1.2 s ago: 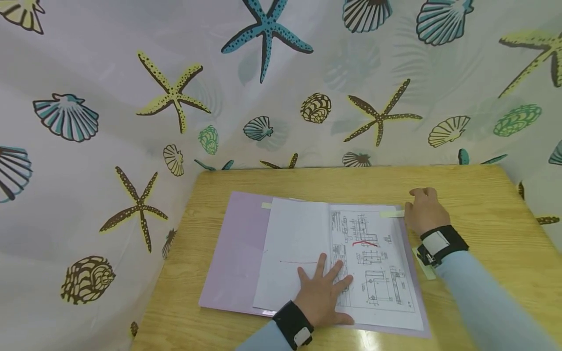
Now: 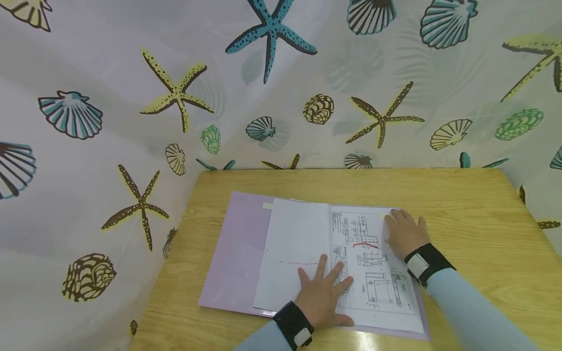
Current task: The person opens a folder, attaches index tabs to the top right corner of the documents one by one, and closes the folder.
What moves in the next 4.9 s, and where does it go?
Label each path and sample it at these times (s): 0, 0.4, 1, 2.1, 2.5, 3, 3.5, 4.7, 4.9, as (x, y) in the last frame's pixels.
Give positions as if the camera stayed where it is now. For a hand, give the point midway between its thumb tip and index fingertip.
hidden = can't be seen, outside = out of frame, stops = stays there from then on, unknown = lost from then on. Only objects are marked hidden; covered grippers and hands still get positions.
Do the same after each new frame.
right hand: (384, 222) (384, 222) (380, 219) (390, 222) (386, 226) (381, 222) (381, 220) (394, 258) (392, 272)

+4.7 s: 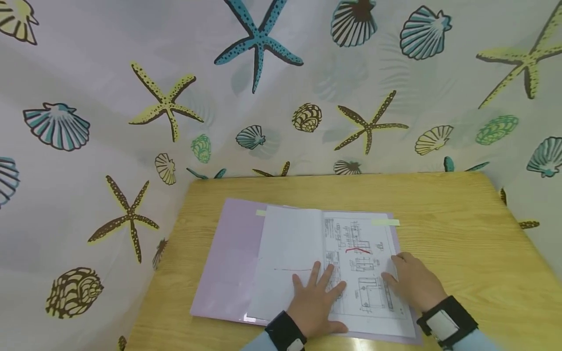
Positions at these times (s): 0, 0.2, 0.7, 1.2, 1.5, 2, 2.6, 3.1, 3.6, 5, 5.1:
technical drawing page with red mark: (365, 269) (365, 269) (365, 269) (365, 269) (365, 269) (365, 268) (365, 267) (365, 266) (364, 266) (294, 265) (293, 265)
left hand: (347, 299) (338, 293) (287, 284) (285, 286) unknown
right hand: (383, 262) (382, 275) (381, 280) (381, 280) (380, 280) (378, 281) (390, 266) (393, 272) (390, 270) (319, 281) (318, 281)

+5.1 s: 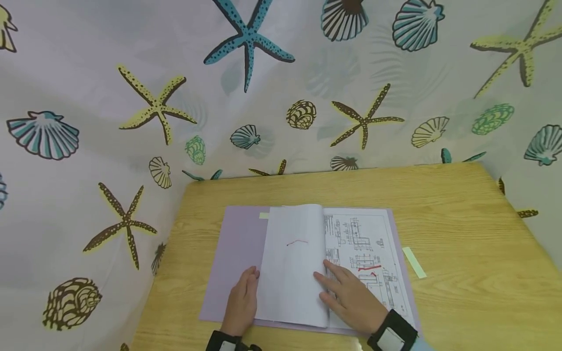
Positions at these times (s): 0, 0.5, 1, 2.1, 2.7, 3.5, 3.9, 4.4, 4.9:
pad of pale yellow index tabs: (414, 262) (414, 262) (414, 262) (414, 262) (414, 262) (414, 259) (414, 260) (414, 259) (425, 258)
left hand: (258, 265) (263, 268) (274, 271) (282, 279) (283, 277) (285, 275) (276, 274) (276, 277) unknown
right hand: (318, 279) (314, 281) (314, 283) (317, 283) (319, 280) (406, 255) (414, 263) (414, 265) (426, 263)

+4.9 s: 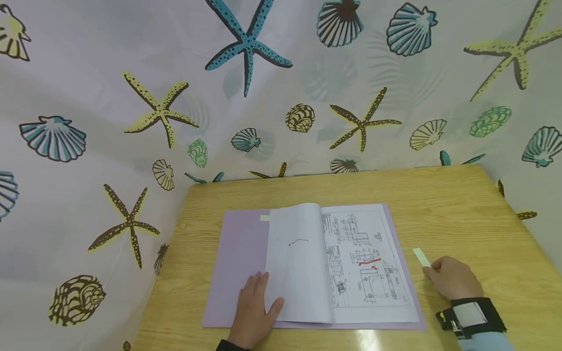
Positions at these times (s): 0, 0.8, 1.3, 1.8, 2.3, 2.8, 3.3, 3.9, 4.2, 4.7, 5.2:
pad of pale yellow index tabs: (422, 258) (422, 259) (394, 256) (330, 304) (330, 311) (336, 307) (334, 305) (330, 286) (327, 288) (328, 281) (336, 279)
right hand: (424, 264) (424, 262) (392, 259) (335, 297) (340, 301) (346, 298) (345, 296) (342, 278) (337, 281) (330, 274) (329, 274)

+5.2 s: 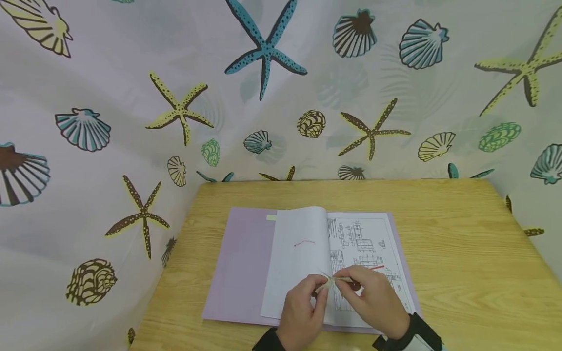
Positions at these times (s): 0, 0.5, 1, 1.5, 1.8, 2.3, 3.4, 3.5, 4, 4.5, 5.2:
pad of pale yellow index tabs: (341, 279) (346, 272) (360, 262) (407, 267) (418, 266) (421, 275) (411, 278) stops
pale yellow index tab: (325, 284) (324, 280) (317, 277) (305, 274) (302, 274) (303, 279) hidden hidden hidden (345, 302) (358, 278)
left hand: (327, 279) (321, 276) (311, 273) (304, 275) (308, 279) (308, 280) unknown
right hand: (334, 275) (342, 267) (363, 259) (406, 264) (415, 265) (416, 275) (383, 280) (365, 288) (336, 304) (346, 291) (364, 269)

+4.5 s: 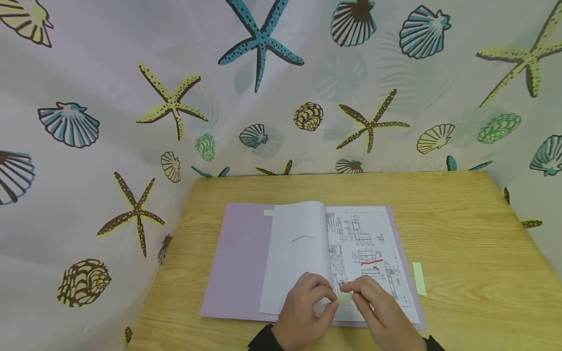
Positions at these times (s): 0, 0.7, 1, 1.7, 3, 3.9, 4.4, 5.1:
pale yellow index tab: (344, 298) (357, 274) (383, 233) (386, 218) (383, 212) stops
left hand: (335, 295) (338, 282) (348, 293) (354, 306) (354, 305) unknown
right hand: (345, 287) (363, 265) (383, 229) (379, 213) (375, 212) stops

